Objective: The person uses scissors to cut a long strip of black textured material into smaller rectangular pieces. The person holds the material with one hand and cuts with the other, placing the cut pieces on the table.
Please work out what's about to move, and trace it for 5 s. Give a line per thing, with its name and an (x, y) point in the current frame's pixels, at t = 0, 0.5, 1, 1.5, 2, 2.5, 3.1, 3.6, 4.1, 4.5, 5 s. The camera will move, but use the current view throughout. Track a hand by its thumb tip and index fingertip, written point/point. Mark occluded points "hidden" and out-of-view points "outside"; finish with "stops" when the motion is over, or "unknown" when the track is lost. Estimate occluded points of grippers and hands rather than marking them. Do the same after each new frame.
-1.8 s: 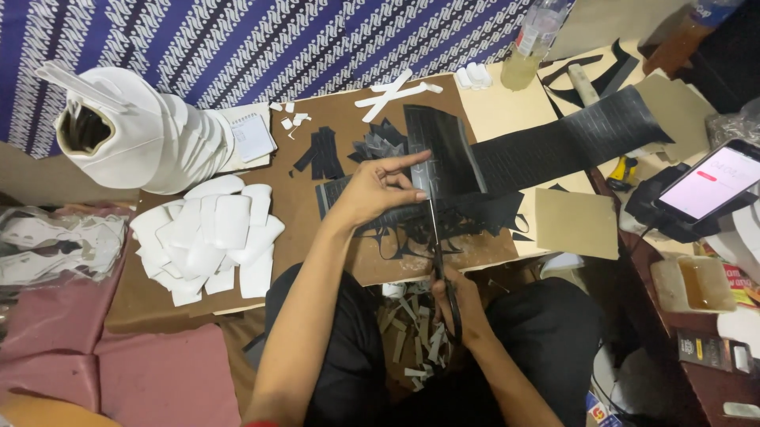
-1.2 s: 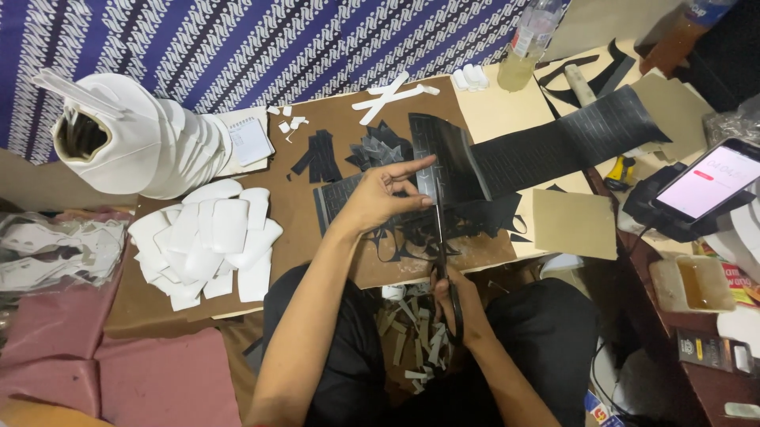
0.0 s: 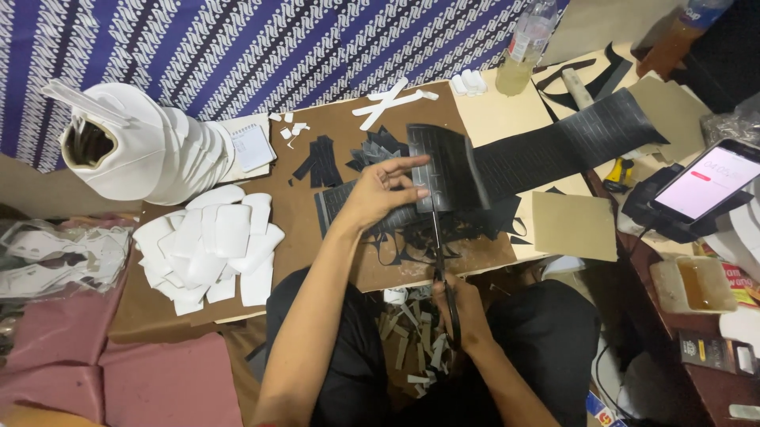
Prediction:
black-handled scissors: (442, 268) (444, 263) (445, 263) (447, 257) (445, 254) (447, 247) (448, 243) (449, 241) (448, 240) (448, 242) (431, 255)
short black textured sheet: (446, 168) (454, 174) (454, 173) (456, 187) (456, 186) (451, 191) (455, 192) (447, 197) (444, 196) (413, 168) (413, 168)
narrow black cut strip: hidden hidden hidden hidden hidden hidden hidden hidden hidden (405, 166) (402, 192)
left hand: (426, 198)/(425, 159) (435, 208)/(436, 166) (435, 209)/(433, 167) (435, 207)/(432, 158) (435, 205)/(430, 156) (432, 204)/(428, 158) (434, 206)/(429, 163) (436, 204)/(431, 159) (438, 205)/(433, 158) (410, 172)/(406, 147) (399, 200)/(403, 199)
right hand: (435, 280)/(438, 306) (440, 272)/(434, 294) (440, 272)/(438, 298) (439, 269)/(437, 292) (436, 266)/(437, 293) (433, 256)/(431, 286) (446, 246)/(439, 273) (441, 244)/(436, 281) (439, 247)/(434, 264) (437, 255)/(434, 274) (425, 268)/(427, 282)

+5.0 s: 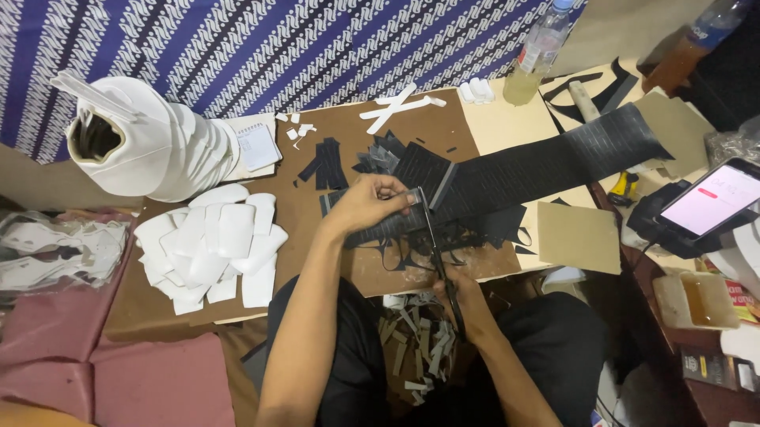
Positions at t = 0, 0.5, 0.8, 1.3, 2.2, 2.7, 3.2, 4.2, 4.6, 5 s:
black-handled scissors: (438, 261) (437, 262) (438, 261) (441, 260) (504, 231) (490, 236) (490, 237) (427, 272) (433, 267) (439, 259)
short black textured sheet: (424, 173) (424, 173) (424, 173) (424, 173) (424, 173) (424, 173) (424, 173) (409, 125) (435, 154) (448, 161)
narrow black cut strip: (413, 197) (413, 197) (414, 197) (417, 197) (436, 212) (362, 166) hidden hidden hidden hidden
left hand: (410, 205)/(413, 204) (412, 205)/(415, 206) (414, 207)/(416, 206) (418, 199)/(419, 203) (430, 184)/(431, 180) (364, 165)/(360, 170) (400, 167)/(388, 163) (397, 170)/(401, 142) (415, 198)/(421, 160) (424, 208)/(425, 167)
right hand: (432, 274)/(433, 288) (428, 279)/(433, 295) (430, 279)/(437, 298) (434, 284)/(439, 302) (455, 239)/(465, 235) (445, 249)/(452, 244) (445, 250)/(453, 247) (423, 292)/(414, 297) (427, 280)/(429, 296) (440, 275)/(426, 290)

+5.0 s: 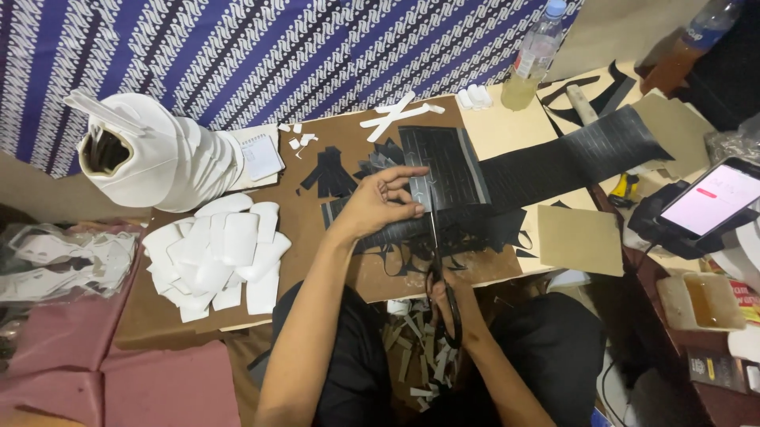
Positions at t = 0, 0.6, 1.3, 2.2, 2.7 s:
short black textured sheet: (443, 167) (444, 170) (446, 169) (456, 181) (454, 180)

